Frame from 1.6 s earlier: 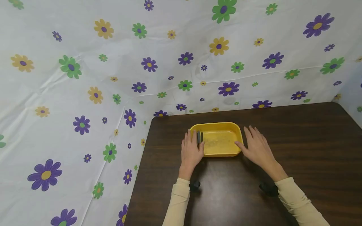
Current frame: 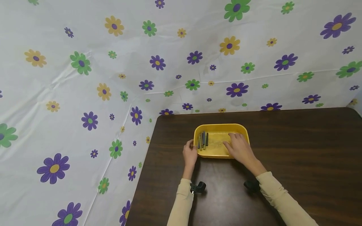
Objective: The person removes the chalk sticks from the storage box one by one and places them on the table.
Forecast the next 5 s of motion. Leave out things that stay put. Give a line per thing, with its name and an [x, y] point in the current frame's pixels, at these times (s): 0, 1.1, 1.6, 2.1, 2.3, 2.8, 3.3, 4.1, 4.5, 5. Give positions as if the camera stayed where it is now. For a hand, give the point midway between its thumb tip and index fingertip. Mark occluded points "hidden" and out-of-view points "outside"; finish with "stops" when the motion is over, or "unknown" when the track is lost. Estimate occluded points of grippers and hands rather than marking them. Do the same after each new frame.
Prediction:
dark green chalk stick: [207, 139] [207, 139] [207, 139] [206, 137] [206, 137] [205, 138] [205, 138] [222, 133] [237, 128] [252, 130]
olive green chalk stick: [204, 143] [204, 143] [204, 143] [204, 143] [203, 144] [202, 144] [203, 144] [216, 143] stops
right hand: [228, 139] [209, 137] [206, 138] [205, 138] [205, 138] [206, 138] [205, 138] [223, 129] [238, 125] [254, 126]

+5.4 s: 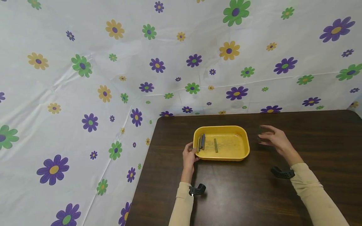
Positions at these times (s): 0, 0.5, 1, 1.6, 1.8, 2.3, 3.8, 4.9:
dark green chalk stick: [260, 134] [266, 138] [268, 141] [269, 143] stops
right hand: [262, 131] [268, 135] [272, 137] [272, 140] [271, 140] [271, 141] [267, 128] [242, 131]

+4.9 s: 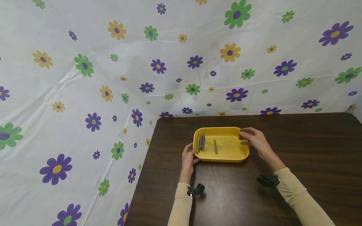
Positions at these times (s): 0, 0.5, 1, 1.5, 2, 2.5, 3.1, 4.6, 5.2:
olive green chalk stick: [215, 146] [215, 146] [215, 146] [215, 146] [215, 146] [215, 146] [215, 146] [203, 146] [202, 145]
right hand: [242, 132] [232, 136] [224, 139] [221, 142] [217, 142] [216, 144] [217, 142] [203, 143] [202, 144]

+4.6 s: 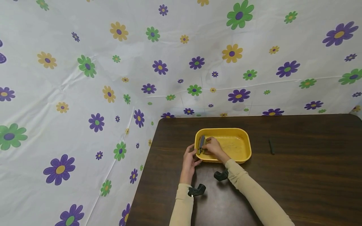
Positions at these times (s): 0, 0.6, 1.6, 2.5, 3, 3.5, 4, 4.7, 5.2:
olive green chalk stick: [205, 147] [204, 146] [208, 144] [224, 137] [234, 135] [241, 133] [247, 134] [257, 137] [266, 141]
right hand: [204, 144] [203, 145] [210, 140] [225, 134] [235, 132] [243, 131] [249, 131] [257, 134] [268, 137]

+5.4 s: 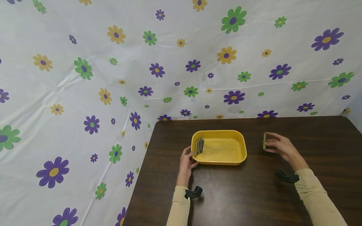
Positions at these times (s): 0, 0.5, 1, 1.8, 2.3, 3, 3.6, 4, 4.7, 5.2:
olive green chalk stick: [264, 141] [271, 144] [273, 147] [270, 148] stops
right hand: [265, 138] [272, 141] [277, 145] [275, 145] [276, 145] [273, 138] [265, 133] [257, 129] [248, 130] [241, 131]

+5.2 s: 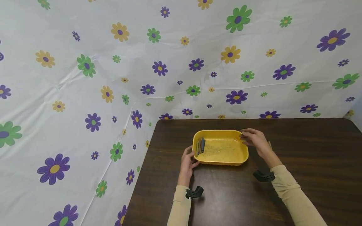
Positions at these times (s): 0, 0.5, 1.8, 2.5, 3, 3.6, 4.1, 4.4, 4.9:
right hand: [243, 131] [237, 134] [217, 140] [211, 141] [206, 143] [203, 144] [203, 145] stops

